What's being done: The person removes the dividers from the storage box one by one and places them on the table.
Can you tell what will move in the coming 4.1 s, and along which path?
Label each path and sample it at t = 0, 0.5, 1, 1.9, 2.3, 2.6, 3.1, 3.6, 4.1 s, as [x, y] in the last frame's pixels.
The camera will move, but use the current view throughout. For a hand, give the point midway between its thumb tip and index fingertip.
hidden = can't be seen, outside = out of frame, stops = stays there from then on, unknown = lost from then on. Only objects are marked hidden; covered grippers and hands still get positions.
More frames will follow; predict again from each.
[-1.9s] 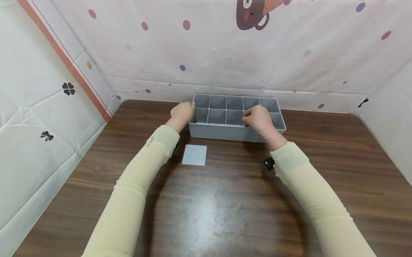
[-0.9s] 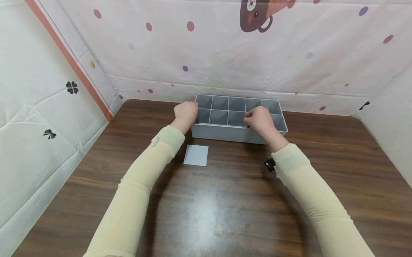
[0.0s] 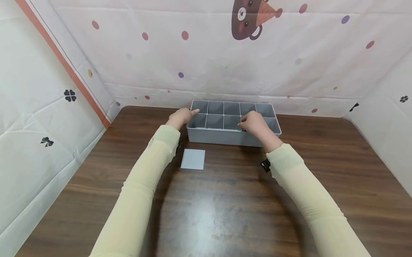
gray square plastic divider: [241, 124] [241, 123] [241, 123] [241, 123] [241, 122] [241, 122] [242, 122] [242, 121] [243, 110]
right hand: [243, 127] [246, 125] [247, 123] [243, 120] [244, 117] [243, 116] [246, 116] [248, 114] [250, 102]

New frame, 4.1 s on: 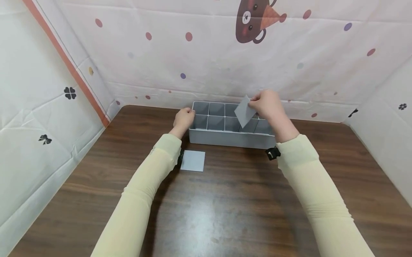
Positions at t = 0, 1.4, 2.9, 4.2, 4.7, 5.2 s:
gray square plastic divider: [245, 112] [218, 158] [214, 160] stops
right hand: [253, 105] [219, 146] [215, 151] [216, 149] [227, 123] [226, 121]

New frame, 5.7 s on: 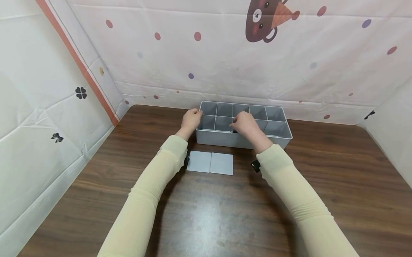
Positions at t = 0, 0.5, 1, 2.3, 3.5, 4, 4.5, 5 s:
right hand: [233, 128] [235, 127] [236, 127] [237, 123] [237, 116] [237, 116] [238, 114] [238, 108]

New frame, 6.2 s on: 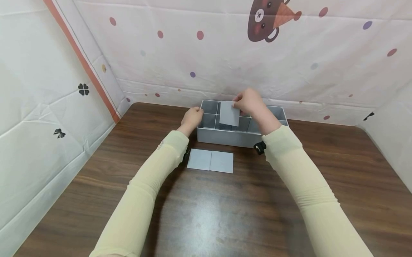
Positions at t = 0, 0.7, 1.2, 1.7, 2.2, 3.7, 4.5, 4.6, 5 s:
gray square plastic divider: [230, 114] [247, 132] [249, 163] [245, 163] [243, 163] [238, 166] stops
right hand: [235, 104] [253, 122] [253, 154] [249, 157] [251, 159] [216, 129] [217, 126] stops

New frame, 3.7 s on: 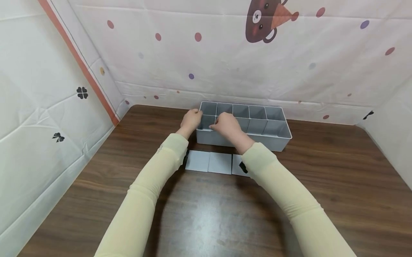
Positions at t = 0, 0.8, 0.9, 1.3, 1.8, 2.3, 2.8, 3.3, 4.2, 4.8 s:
right hand: [215, 130] [216, 127] [217, 128] [217, 125] [218, 124] [218, 122] [218, 120] [217, 118] stops

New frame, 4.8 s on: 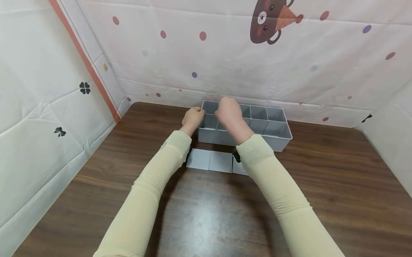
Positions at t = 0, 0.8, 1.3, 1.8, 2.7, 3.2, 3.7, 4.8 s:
gray square plastic divider: [218, 121] [215, 117] [226, 107] [261, 147] [268, 167] stops
right hand: [220, 114] [219, 101] [238, 102] [268, 137] [273, 158] [270, 159] stops

